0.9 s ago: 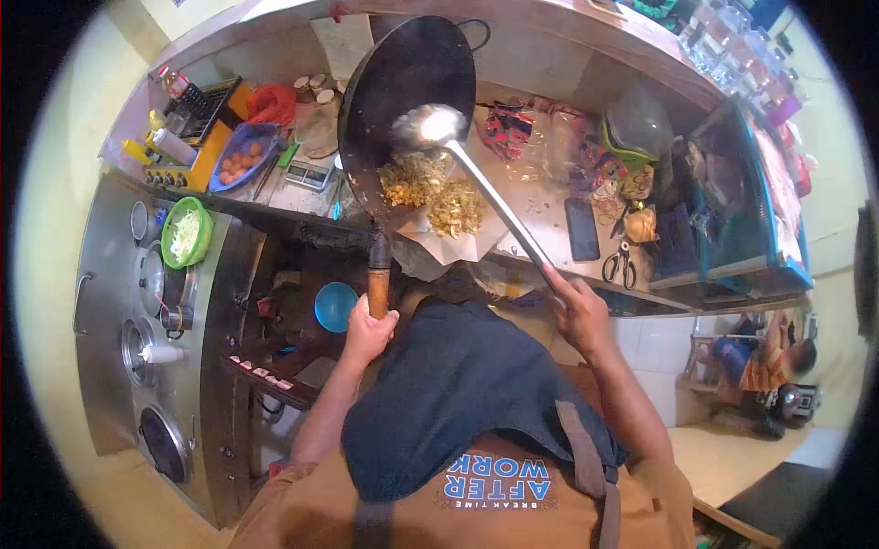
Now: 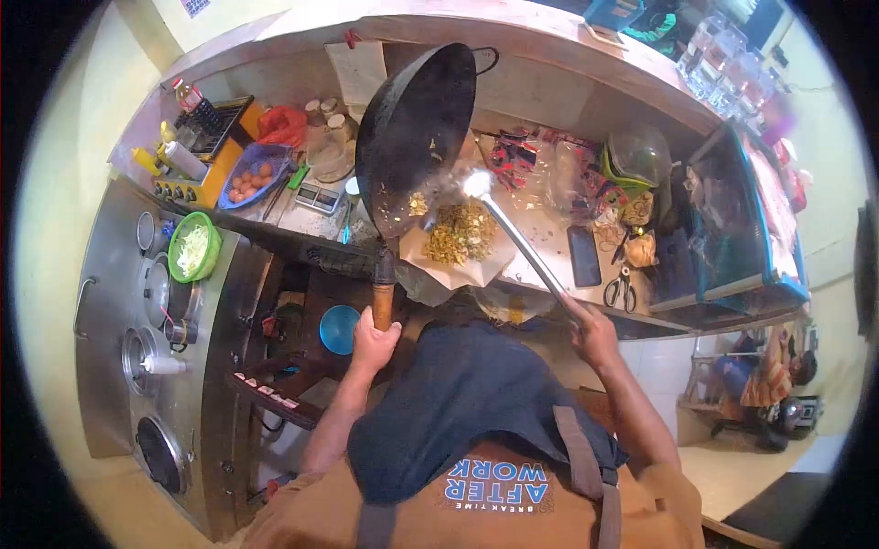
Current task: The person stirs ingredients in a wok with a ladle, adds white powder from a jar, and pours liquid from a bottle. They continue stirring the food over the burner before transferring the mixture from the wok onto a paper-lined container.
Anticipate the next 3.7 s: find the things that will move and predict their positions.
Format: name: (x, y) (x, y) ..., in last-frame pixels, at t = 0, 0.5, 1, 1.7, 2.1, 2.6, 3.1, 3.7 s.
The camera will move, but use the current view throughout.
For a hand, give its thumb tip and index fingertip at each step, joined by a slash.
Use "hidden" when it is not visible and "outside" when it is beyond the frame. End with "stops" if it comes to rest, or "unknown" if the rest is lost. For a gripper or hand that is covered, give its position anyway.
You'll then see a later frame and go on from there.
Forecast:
black wok with wooden handle: (415, 135) (411, 137) (409, 128) (417, 122) (412, 120) (424, 129) (414, 119) (230, 248)
long steel ladle: (505, 226) (491, 225) (442, 212) (449, 205) (448, 213) (469, 194) (510, 246) (341, 303)
left hand: (396, 324)/(384, 320) (388, 323)/(378, 320) (388, 317)/(380, 311) (391, 315)/(382, 307) (392, 313)/(383, 306) (385, 318)/(377, 312) (356, 309)/(349, 303) (303, 423)/(304, 409)
right hand: (571, 323)/(562, 291) (564, 338)/(554, 307) (539, 332)/(530, 301) (544, 335)/(537, 298) (555, 336)/(544, 302) (538, 308)/(534, 271) (552, 352)/(553, 317) (458, 409)/(438, 378)

